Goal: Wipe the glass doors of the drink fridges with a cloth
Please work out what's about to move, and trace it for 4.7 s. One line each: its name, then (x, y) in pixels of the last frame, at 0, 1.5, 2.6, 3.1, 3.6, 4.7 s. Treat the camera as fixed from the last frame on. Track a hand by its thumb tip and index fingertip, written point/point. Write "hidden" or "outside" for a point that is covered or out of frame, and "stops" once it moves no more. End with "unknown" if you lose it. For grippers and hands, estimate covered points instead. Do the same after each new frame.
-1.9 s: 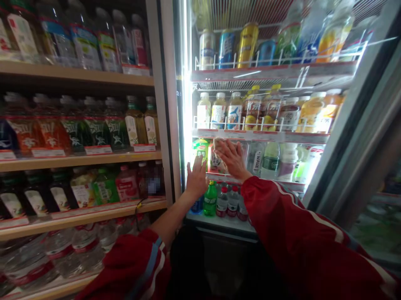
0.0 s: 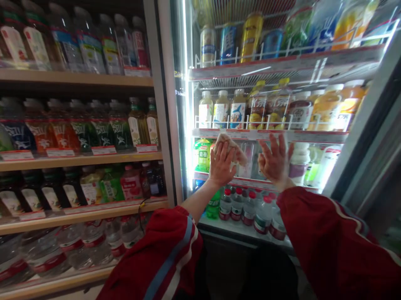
light beige cleaning cloth: (229, 149) (204, 136) (246, 124) (234, 133) (227, 122) (273, 131)
left hand: (235, 165)/(233, 149) (204, 146)/(210, 138) (245, 138)/(254, 125) (232, 142)/(241, 133) (225, 137)/(222, 118) (229, 141)/(232, 126)
right hand: (259, 154)/(258, 141) (236, 137)/(233, 121) (259, 120)/(258, 107) (261, 121)/(261, 109) (225, 131)/(220, 119) (263, 140)/(264, 130)

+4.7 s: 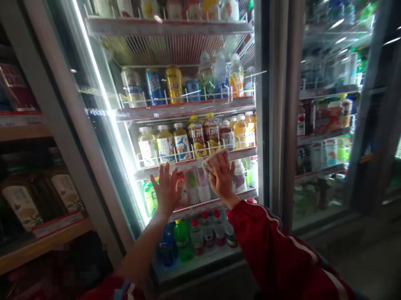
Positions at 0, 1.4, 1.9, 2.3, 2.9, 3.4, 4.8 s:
light beige cleaning cloth: (216, 163) (256, 145) (226, 145) (204, 148) (183, 152) (160, 157) (182, 145)
left hand: (181, 181)/(180, 168) (194, 169)/(193, 155) (179, 170)/(173, 156) (176, 171)/(170, 158) (163, 176)/(155, 162) (146, 179)/(138, 165) (161, 174)/(154, 159)
right hand: (211, 173)/(209, 163) (249, 151)/(255, 138) (221, 155)/(221, 142) (201, 159)/(198, 146) (181, 164)/(176, 151) (158, 169)/(150, 158) (179, 156)/(174, 146)

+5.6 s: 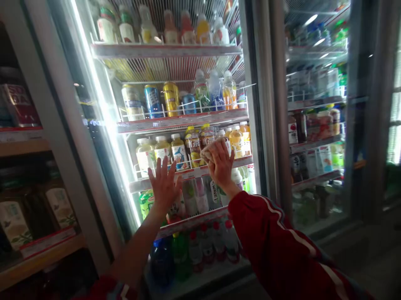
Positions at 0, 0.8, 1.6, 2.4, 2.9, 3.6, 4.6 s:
light beige cleaning cloth: (216, 150) (226, 150) (231, 144) (213, 141) (172, 150) (124, 166) (145, 165)
left hand: (181, 176)/(177, 160) (200, 171)/(197, 156) (195, 167)/(193, 152) (162, 167)/(154, 152) (144, 175)/(132, 161) (121, 185)/(102, 170) (123, 202)/(110, 185)
right hand: (211, 159)/(208, 149) (222, 158)/(221, 147) (226, 152)/(227, 140) (210, 148)/(207, 134) (172, 161)/(165, 150) (123, 177)/(111, 169) (144, 177)/(135, 168)

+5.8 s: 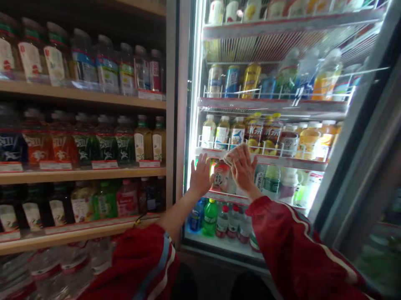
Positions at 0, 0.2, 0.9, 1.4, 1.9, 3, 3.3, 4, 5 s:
light beige cleaning cloth: (237, 157) (232, 163) (227, 165) (233, 163) (201, 151) (214, 154) (230, 156) (238, 157) (251, 163)
left hand: (211, 173)/(210, 158) (222, 176)/(220, 160) (218, 178)/(217, 163) (239, 172)/(235, 158) (208, 158)/(203, 146) (221, 163)/(217, 150) (235, 166)/(235, 153) (243, 166)/(245, 153) (232, 177)/(231, 162)
right hand: (231, 163)/(229, 154) (229, 168)/(225, 159) (227, 169)/(222, 159) (249, 166)/(255, 151) (254, 162)/(254, 150) (256, 162)/(255, 149) (256, 162)/(255, 149) (253, 162)/(249, 150) (240, 172)/(239, 162)

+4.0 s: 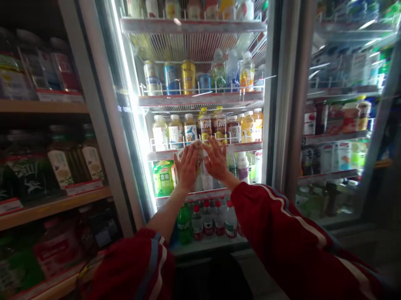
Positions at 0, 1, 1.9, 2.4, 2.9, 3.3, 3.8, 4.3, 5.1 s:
light beige cleaning cloth: (191, 154) (204, 157) (216, 154) (221, 154) (238, 152) (265, 153) (243, 160) (216, 169) (239, 166)
left hand: (197, 162)/(197, 149) (191, 176)/(186, 160) (201, 178)/(198, 162) (207, 177)/(206, 161) (215, 176)/(216, 160) (218, 178)/(218, 162) (217, 182)/(218, 165) (206, 186)/(204, 170) (206, 193)/(207, 176)
right hand: (205, 156)/(199, 145) (197, 169)/(194, 159) (210, 163)/(206, 153) (215, 163)/(210, 153) (232, 159)/(229, 148) (258, 157)/(263, 146) (237, 167)/(235, 157) (211, 180)/(205, 170) (231, 174)/(229, 163)

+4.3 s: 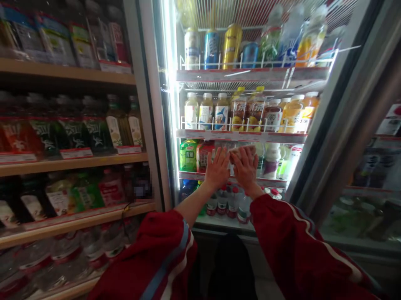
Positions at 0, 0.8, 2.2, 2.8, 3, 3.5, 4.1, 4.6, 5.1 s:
light beige cleaning cloth: (242, 155) (270, 157) (240, 158) (214, 153) (211, 149) (186, 150) (194, 152) (220, 154) (240, 161)
left hand: (228, 169)/(230, 153) (228, 176)/(232, 160) (214, 178)/(217, 164) (196, 174)/(196, 160) (188, 171)/(187, 157) (174, 174)/(171, 159) (176, 177)/(174, 163) (199, 178)/(200, 164) (216, 182)/(220, 168)
right hand: (235, 164)/(231, 154) (259, 163)/(258, 151) (233, 166)/(230, 155) (210, 162)/(203, 152) (206, 157)/(200, 146) (183, 157)/(174, 150) (190, 162)/(182, 153) (216, 164)/(210, 153) (234, 169)/(230, 159)

